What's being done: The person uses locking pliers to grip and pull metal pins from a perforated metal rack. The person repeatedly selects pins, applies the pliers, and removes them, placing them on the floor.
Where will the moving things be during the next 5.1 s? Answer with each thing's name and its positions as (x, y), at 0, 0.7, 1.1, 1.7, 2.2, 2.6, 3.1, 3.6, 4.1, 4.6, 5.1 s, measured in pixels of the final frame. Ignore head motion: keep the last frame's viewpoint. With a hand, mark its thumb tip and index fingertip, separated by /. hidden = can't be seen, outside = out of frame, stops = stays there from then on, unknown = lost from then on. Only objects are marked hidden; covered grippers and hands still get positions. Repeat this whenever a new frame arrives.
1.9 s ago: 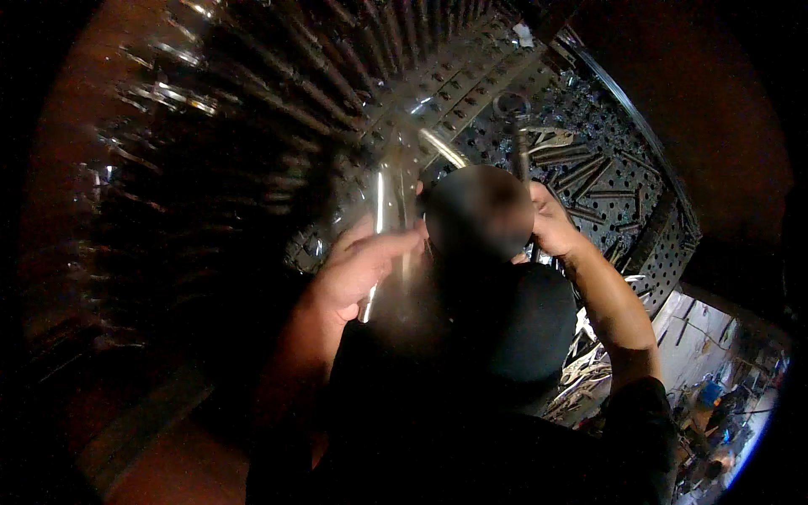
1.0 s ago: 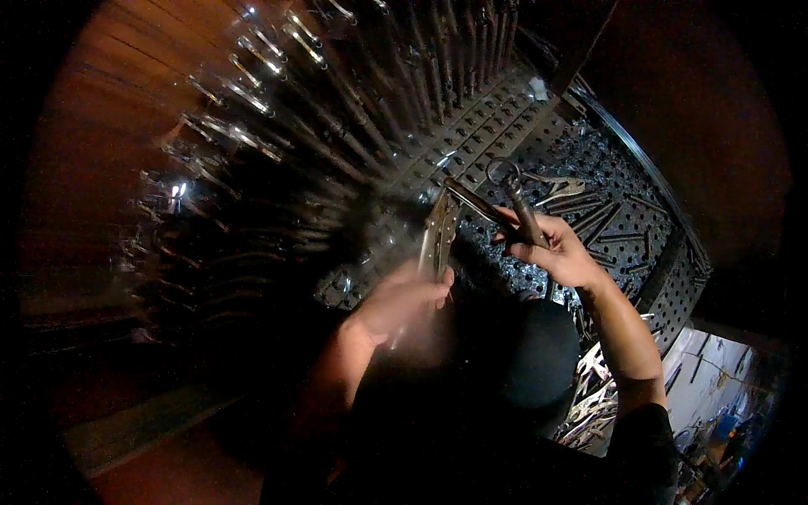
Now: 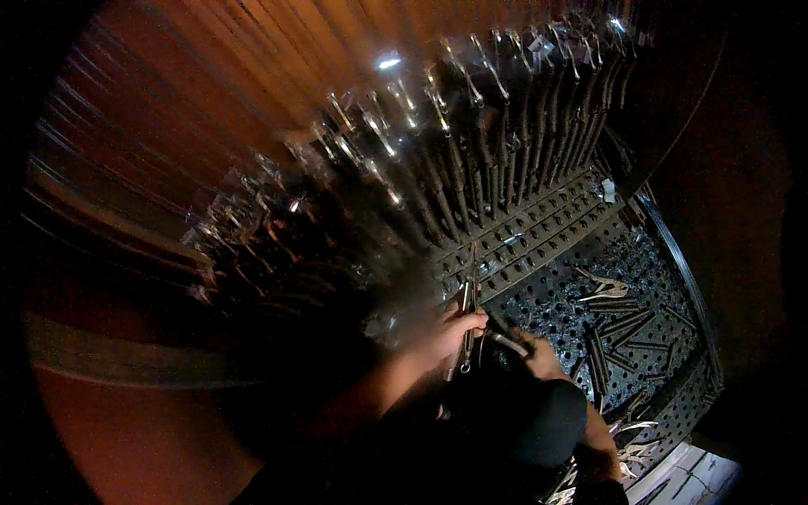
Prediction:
silver locking pliers: (467, 300) (474, 254) (467, 226) (477, 234) (463, 234) (457, 237) (445, 243) (445, 244) (440, 245) stops
silver long-nose locking pliers: (508, 331) (510, 358) stops
left hand: (482, 323)/(484, 316) (513, 274)/(500, 247) (471, 237)/(447, 202) (413, 178)/(383, 148) (409, 150)/(387, 127) (399, 138)/(396, 134) (411, 172)/(413, 165) (411, 181)/(414, 173) (410, 184)/(409, 173) stops
right hand: (519, 349)/(516, 332) (491, 328)/(495, 256) (453, 299)/(463, 256) (465, 294)/(470, 243) (459, 292)/(460, 244) (453, 290)/(452, 247) (437, 279)/(445, 246) (439, 279)/(450, 245) (433, 278)/(446, 243) (426, 277)/(439, 245) (427, 274)/(440, 246)

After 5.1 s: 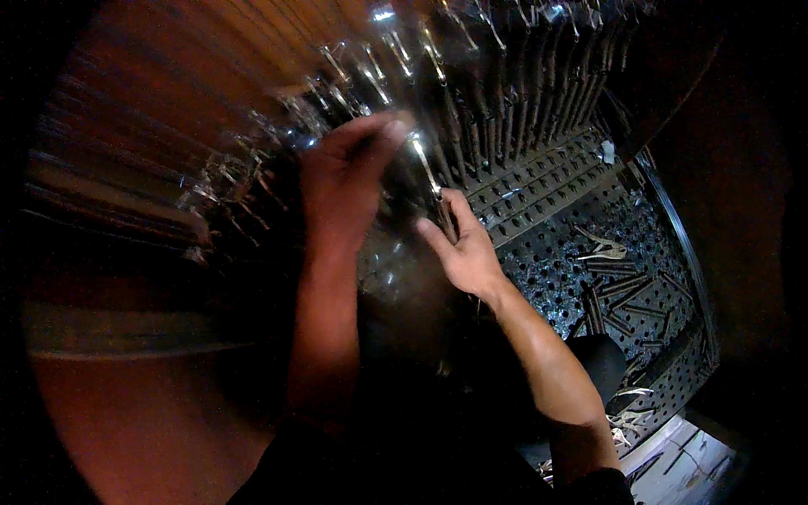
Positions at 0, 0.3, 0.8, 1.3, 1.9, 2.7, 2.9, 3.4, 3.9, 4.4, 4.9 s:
silver locking pliers: (434, 191) (432, 189) (437, 193) (434, 192) (444, 192) (419, 161) hidden hidden hidden hidden hidden
left hand: (400, 129)/(399, 118) (398, 129)/(399, 118) (399, 134)/(400, 117) (469, 215)/(440, 181) (469, 215)/(445, 191) (441, 178)/(430, 168) (453, 165)/(434, 158) (437, 176)/(429, 166) (461, 335)/(460, 330) (458, 339)/(459, 334) (454, 313)/(454, 308)
right hand: (424, 223)/(436, 196) (423, 222)/(432, 196) (420, 223)/(433, 201) (435, 227)/(433, 197) (432, 222)/(436, 185) (552, 215)/(564, 175) (671, 230)/(651, 205) (683, 238)/(682, 205) (701, 250)/(695, 234) (719, 316)/(712, 308) (524, 421)/(524, 420)

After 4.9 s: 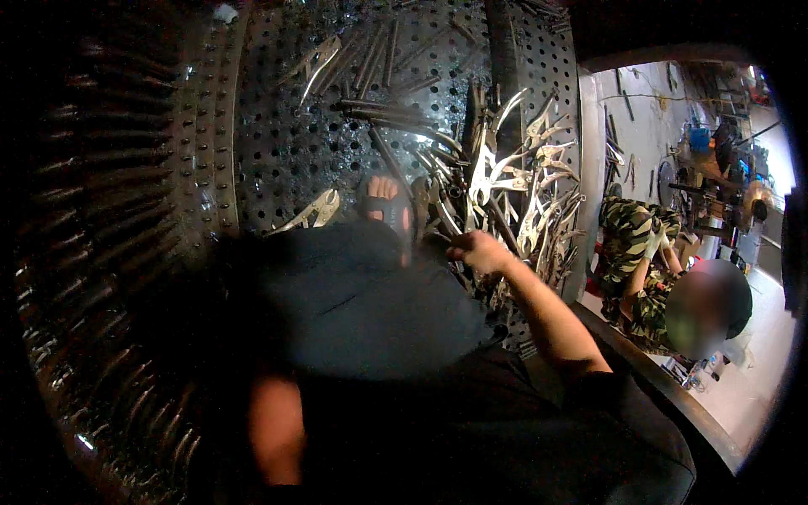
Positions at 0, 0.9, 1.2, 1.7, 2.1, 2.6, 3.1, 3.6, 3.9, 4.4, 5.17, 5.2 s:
silver locking pliers: hidden hidden (546, 122) (165, 292) (127, 325) (131, 335) (125, 346) (130, 303) (140, 275) (133, 276) (148, 318) (147, 314)
left hand: (293, 273)/(291, 267) (291, 258)/(289, 243) (288, 207)/(272, 180) (194, 270)/(125, 263) (145, 379)/(156, 349) (143, 323)/(176, 322) (127, 343)/(168, 352) (174, 336)/(205, 332) (183, 325)/(214, 311) (168, 310)/(178, 319) (148, 320)/(191, 336) (151, 314)/(195, 334)
right hand: (454, 251)/(456, 247) (505, 171)/(504, 150) (551, 123)/(545, 95) (141, 321)/(131, 281) (214, 306)/(210, 261) (190, 300)/(190, 243) (215, 351)/(200, 319) (219, 344)/(262, 329) (237, 313)/(277, 310) (243, 295)/(278, 303) (237, 326)/(253, 324) (235, 329)/(247, 321)

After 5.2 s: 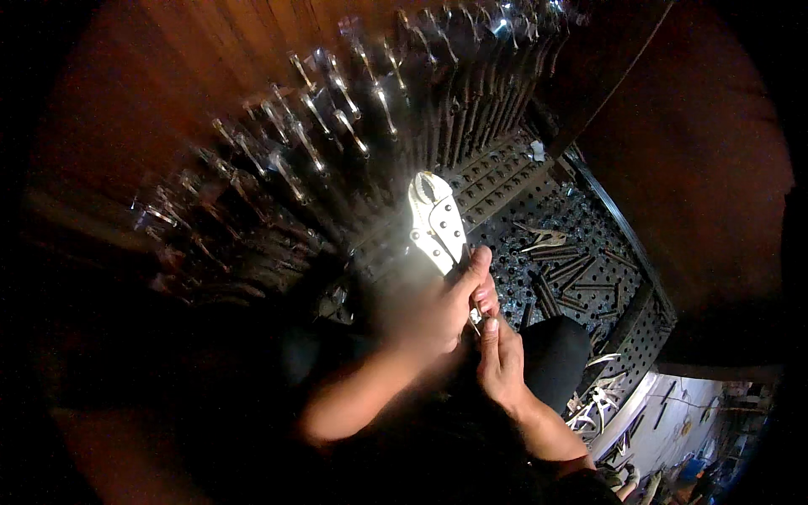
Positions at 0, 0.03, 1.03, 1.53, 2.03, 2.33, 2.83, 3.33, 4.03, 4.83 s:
silver long-nose locking pliers: (475, 308) (475, 308) (475, 308) (475, 308) (475, 308) (473, 292) (495, 244) (478, 256) (471, 285) (509, 299)
silver locking pliers: (443, 237) (443, 235) (391, 335) (386, 305) (397, 285) (410, 289) (429, 301) (423, 309) (439, 288) (445, 272)
dark coil spring with ring: hidden hidden hidden hidden hidden (477, 317) (495, 271) (481, 288) (471, 309) hidden
left hand: (482, 249)/(481, 286) (479, 248)/(478, 287) (413, 372)/(407, 368) (399, 321)/(419, 306) (413, 305)/(410, 290) (420, 309)/(420, 280) (440, 321)/(442, 294) (432, 340)/(429, 322) (427, 316)/(415, 268) (453, 290)/(421, 251)
right hand: (496, 313)/(474, 321) (493, 313)/(470, 316) (443, 399)/(443, 419) (589, 349)/(561, 334) (458, 320)/(448, 308) (476, 325)/(469, 310) (488, 298)/(473, 277) (496, 297)/(474, 267) (483, 313)/(479, 284) (490, 272)/(487, 246)

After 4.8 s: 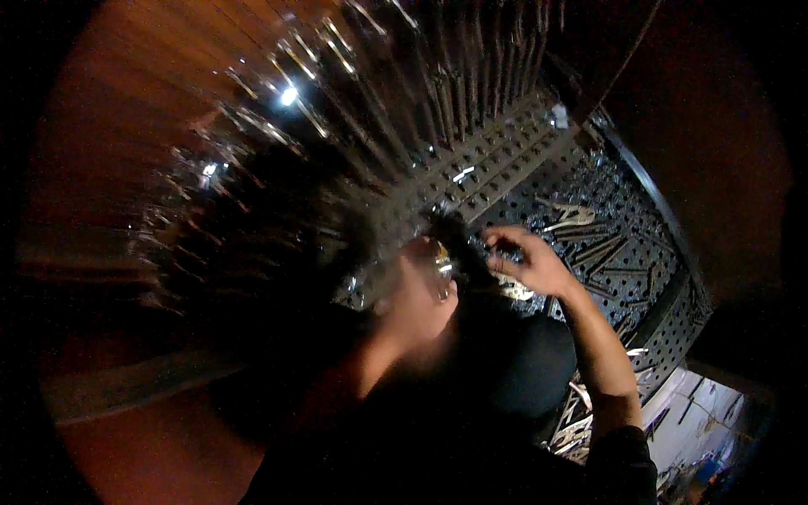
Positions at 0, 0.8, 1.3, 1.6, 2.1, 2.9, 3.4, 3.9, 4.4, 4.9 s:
silver locking pliers: (439, 268) (443, 198) (442, 192) (435, 189) (437, 195) (429, 194) (422, 198) (408, 190) (383, 170) (382, 178)
left hand: (449, 287)/(412, 246) (361, 127)/(353, 98) (339, 82)/(320, 69) (338, 71)/(315, 65) (327, 69)/(304, 57) (349, 77)/(296, 67) (338, 56)/(306, 46) (323, 56)/(324, 47) (313, 91)/(322, 87) (315, 104)/(325, 98)
right hand: (494, 265)/(492, 235) (413, 261)/(418, 195) (423, 260)/(415, 199) (424, 259)/(415, 197) (428, 266)/(416, 212) (423, 268)/(412, 211) (421, 269)/(408, 211) (413, 246)/(404, 196) (378, 213)/(375, 171) (378, 219)/(375, 168)

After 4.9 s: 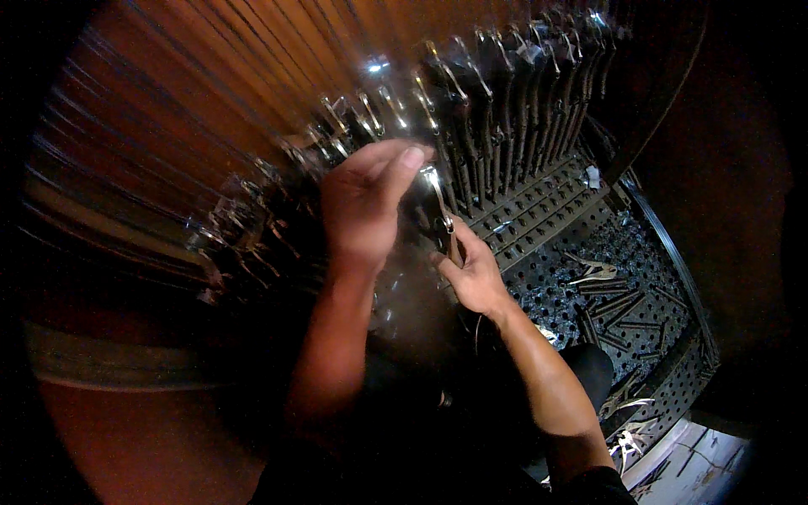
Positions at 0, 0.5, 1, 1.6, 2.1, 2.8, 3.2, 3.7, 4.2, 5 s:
silver locking pliers: (443, 222) (443, 220) (440, 220) (440, 220) (437, 219) (438, 216) (434, 213) (436, 211) (420, 210) (409, 198)
dark coil spring with ring: hidden hidden hidden hidden hidden hidden hidden hidden (472, 259) (453, 263)
left hand: (414, 154)/(418, 149) (420, 152)/(418, 148) (417, 155)/(418, 149) (415, 153)/(418, 150) (412, 154)/(414, 150) (468, 235)/(441, 203) (459, 237)/(444, 204) (463, 229)/(442, 204) (442, 220)/(437, 198) (442, 209)/(433, 198)
right hand: (436, 257)/(438, 212) (440, 255)/(443, 209) (436, 256)/(440, 210) (437, 252)/(439, 210) (438, 249)/(438, 209) (437, 250)/(442, 216) (431, 252)/(436, 206) (427, 247)/(431, 203) (461, 252)/(442, 228) (438, 267)/(436, 258)

